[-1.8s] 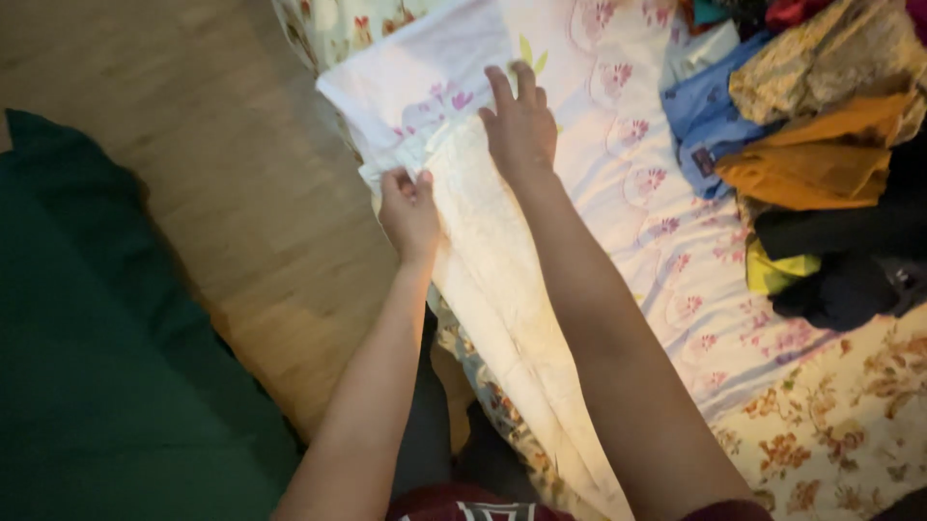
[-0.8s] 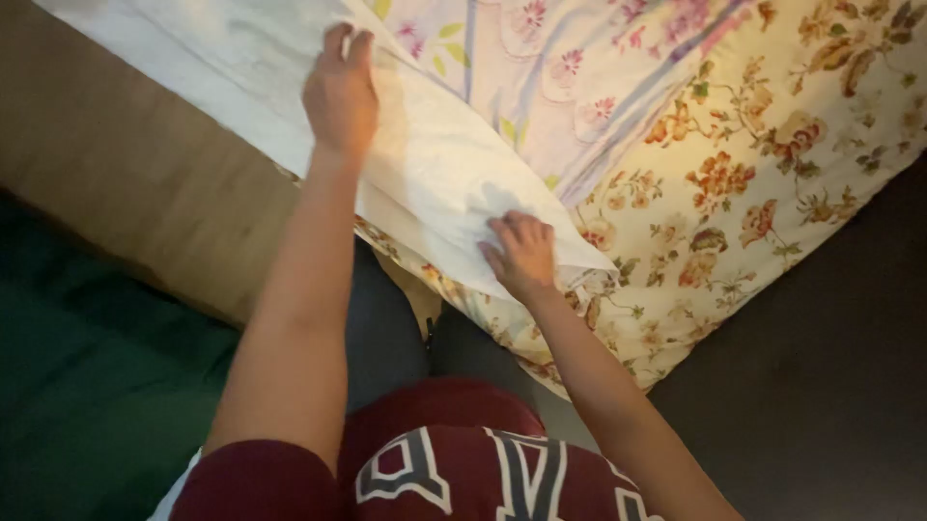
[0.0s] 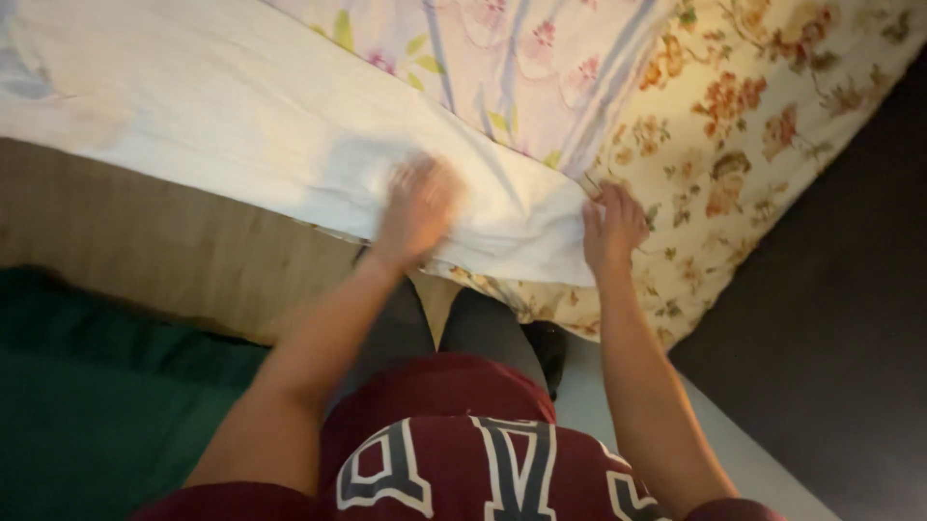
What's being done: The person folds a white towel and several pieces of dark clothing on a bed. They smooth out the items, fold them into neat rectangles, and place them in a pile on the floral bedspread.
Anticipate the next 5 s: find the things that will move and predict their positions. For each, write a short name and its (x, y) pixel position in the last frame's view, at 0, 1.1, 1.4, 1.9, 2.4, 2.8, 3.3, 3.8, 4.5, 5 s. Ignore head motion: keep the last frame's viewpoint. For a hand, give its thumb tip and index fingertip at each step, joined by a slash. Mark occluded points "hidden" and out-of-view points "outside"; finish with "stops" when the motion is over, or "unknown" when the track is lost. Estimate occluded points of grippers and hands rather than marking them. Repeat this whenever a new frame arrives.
white garment: (290, 130) (452, 195) (466, 195) (422, 177) (433, 175) (438, 187) (449, 197) (438, 197) (429, 180) (431, 180)
left hand: (445, 191)/(451, 175) (579, 268)/(585, 253) (575, 278)/(582, 260) (427, 223)/(411, 219) (472, 239)/(428, 241) (524, 266)/(483, 247) (533, 296)/(533, 283) (442, 274)/(439, 262) (459, 267)/(453, 259) (470, 261)/(458, 259)
right hand: (584, 207)/(599, 186) (621, 212)/(586, 215) (615, 204)/(588, 211) (496, 152)/(487, 131) (532, 159)/(520, 131) (564, 185)/(528, 163) (605, 215)/(584, 223) (519, 171)/(508, 158) (516, 164)/(510, 149) (517, 175)/(516, 164)

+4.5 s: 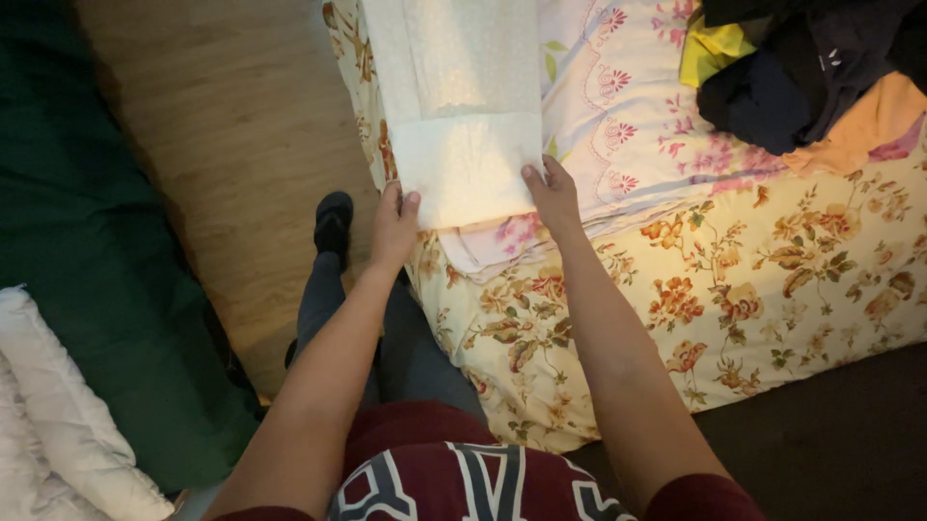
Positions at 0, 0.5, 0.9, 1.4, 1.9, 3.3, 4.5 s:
left hand: (415, 193)/(414, 187) (427, 198)/(415, 195) (421, 188)/(424, 192) (416, 197)/(404, 178) (418, 176)/(415, 164) (417, 236)/(424, 192) (416, 127)/(401, 129)
right hand: (527, 169)/(530, 158) (522, 174)/(525, 172) (525, 164)/(527, 159) (527, 164)/(529, 155) (526, 143)/(529, 136) (515, 218)/(517, 194) (511, 106)/(529, 112)

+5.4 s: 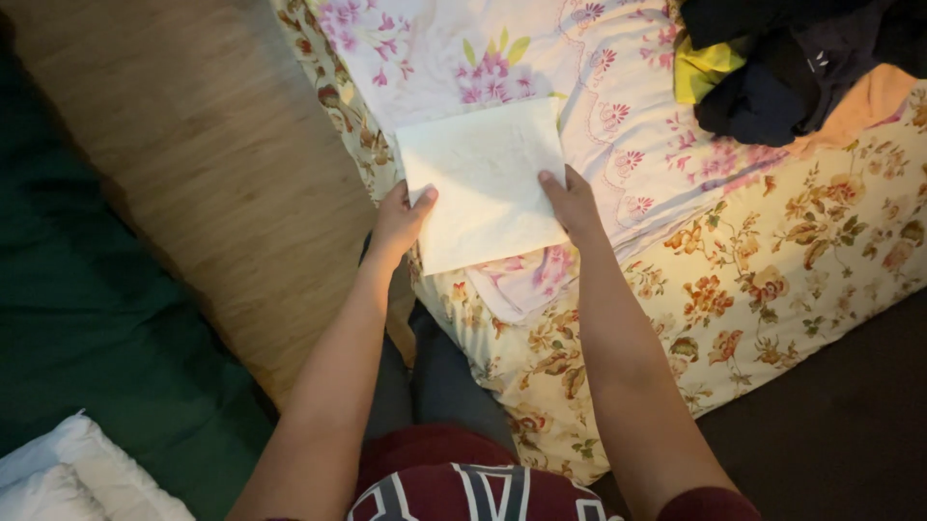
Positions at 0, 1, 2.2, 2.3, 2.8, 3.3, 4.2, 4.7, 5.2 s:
white garment: (484, 184) (490, 243) (485, 237) (485, 237) (487, 240) (493, 241) (508, 215) (489, 181) (499, 180)
left hand: (436, 194)/(429, 197) (498, 334)/(481, 306) (471, 347)/(460, 337) (465, 344)/(451, 328) (475, 378)/(455, 344) (496, 369)/(455, 326) (462, 296)/(441, 265) (454, 209)/(441, 201) (440, 205)/(438, 209)
right hand: (542, 175)/(549, 167) (560, 311)/(565, 290) (565, 330)/(571, 292) (569, 332)/(577, 293) (575, 361)/(545, 342) (568, 348)/(546, 325) (591, 205)/(579, 200) (561, 180)/(557, 174) (570, 188)/(568, 186)

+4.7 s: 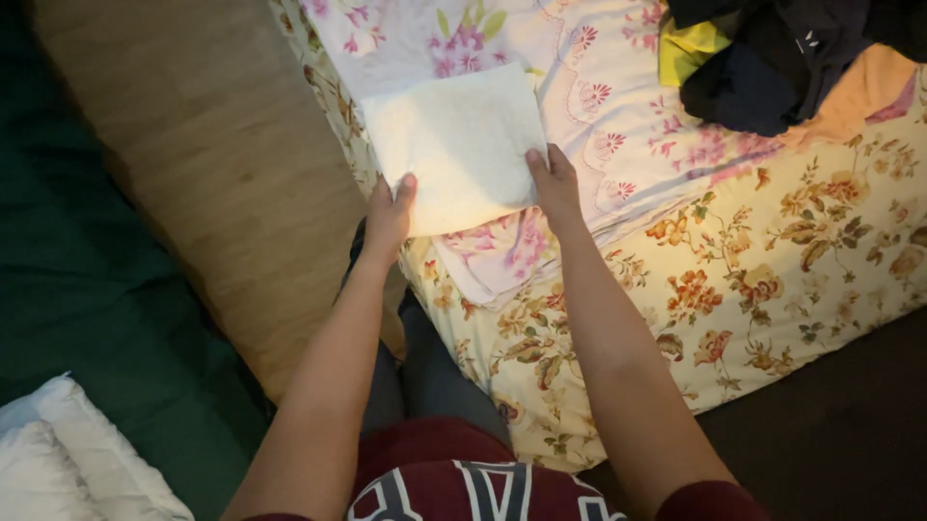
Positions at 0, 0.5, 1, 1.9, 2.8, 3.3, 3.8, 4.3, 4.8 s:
white garment: (456, 151) (468, 151) (455, 161) (610, 297) (606, 291) (654, 317) (623, 313) (630, 306) (634, 302)
left hand: (416, 174)/(408, 168) (404, 171)/(406, 178) (406, 191)/(381, 192) (577, 261)/(588, 235) (563, 248)/(550, 243) (628, 271)/(612, 264) (682, 288)/(716, 276) (682, 282)/(682, 258) (685, 267)/(676, 229)
right hand: (531, 153)/(529, 148) (540, 162)/(540, 161) (514, 180)/(537, 190) (600, 361)/(596, 365) (659, 340)/(654, 347) (709, 368)/(699, 380) (669, 349)/(662, 354) (695, 346)/(705, 347) (679, 344)/(684, 357)

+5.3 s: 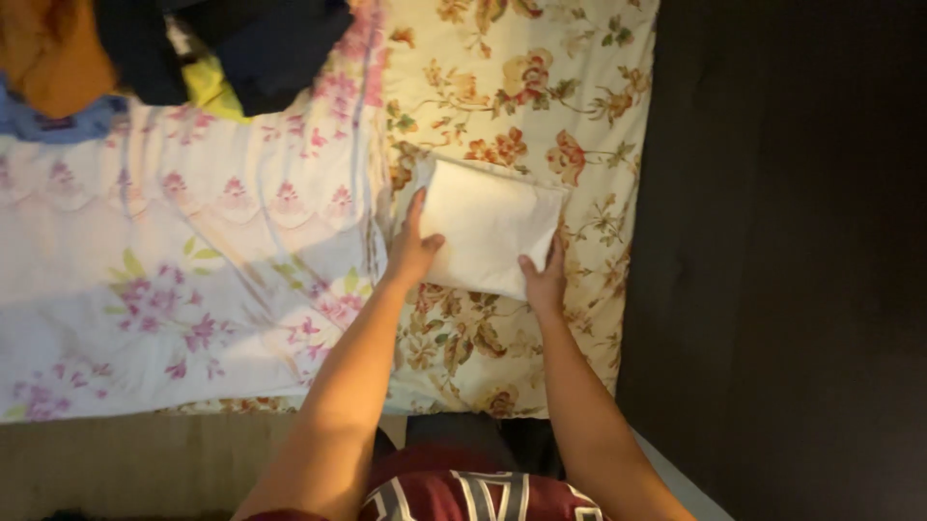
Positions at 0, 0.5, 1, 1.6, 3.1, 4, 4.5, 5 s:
white garment: (488, 229) (478, 225) (464, 248) stops
black pants: (142, 51) (142, 51) (142, 51) outside (202, 305) outside outside outside
left hand: (447, 235)/(422, 188) (358, 245)/(344, 200) (175, 126)/(157, 104) (103, 78)/(88, 39) (167, 210)/(62, 147) outside outside outside
right hand: (519, 255)/(557, 231) (513, 277)/(548, 246) (290, 264)/(288, 238) (236, 226)/(235, 207) (253, 381)/(240, 342) outside outside outside

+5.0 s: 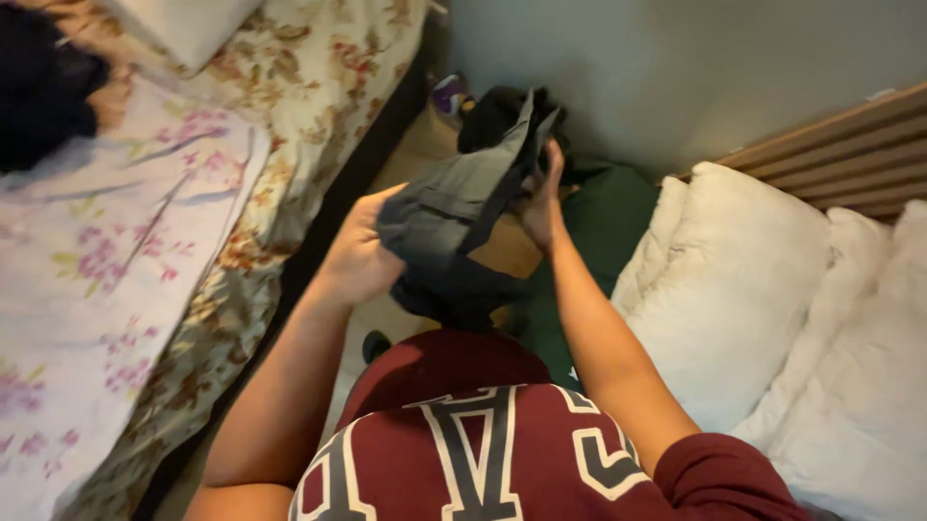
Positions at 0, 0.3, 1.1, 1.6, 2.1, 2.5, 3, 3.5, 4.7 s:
black pants: (456, 232) (307, 307) (246, 303) (255, 250) (270, 336) (274, 449) (189, 506) outside (28, 495)
left hand: (428, 228)/(441, 223) (213, 299)/(223, 277) (18, 349)/(52, 353) (216, 329)/(243, 327) (303, 380)/(266, 346) (240, 480)/(239, 451) outside outside outside
right hand: (501, 201)/(547, 140) (424, 202)/(405, 134) (389, 173)/(382, 179) (326, 249)/(328, 246) (294, 364)/(299, 367) (347, 279)/(346, 291) (330, 312)/(326, 354) (298, 343)/(290, 360) (251, 325)/(238, 321)

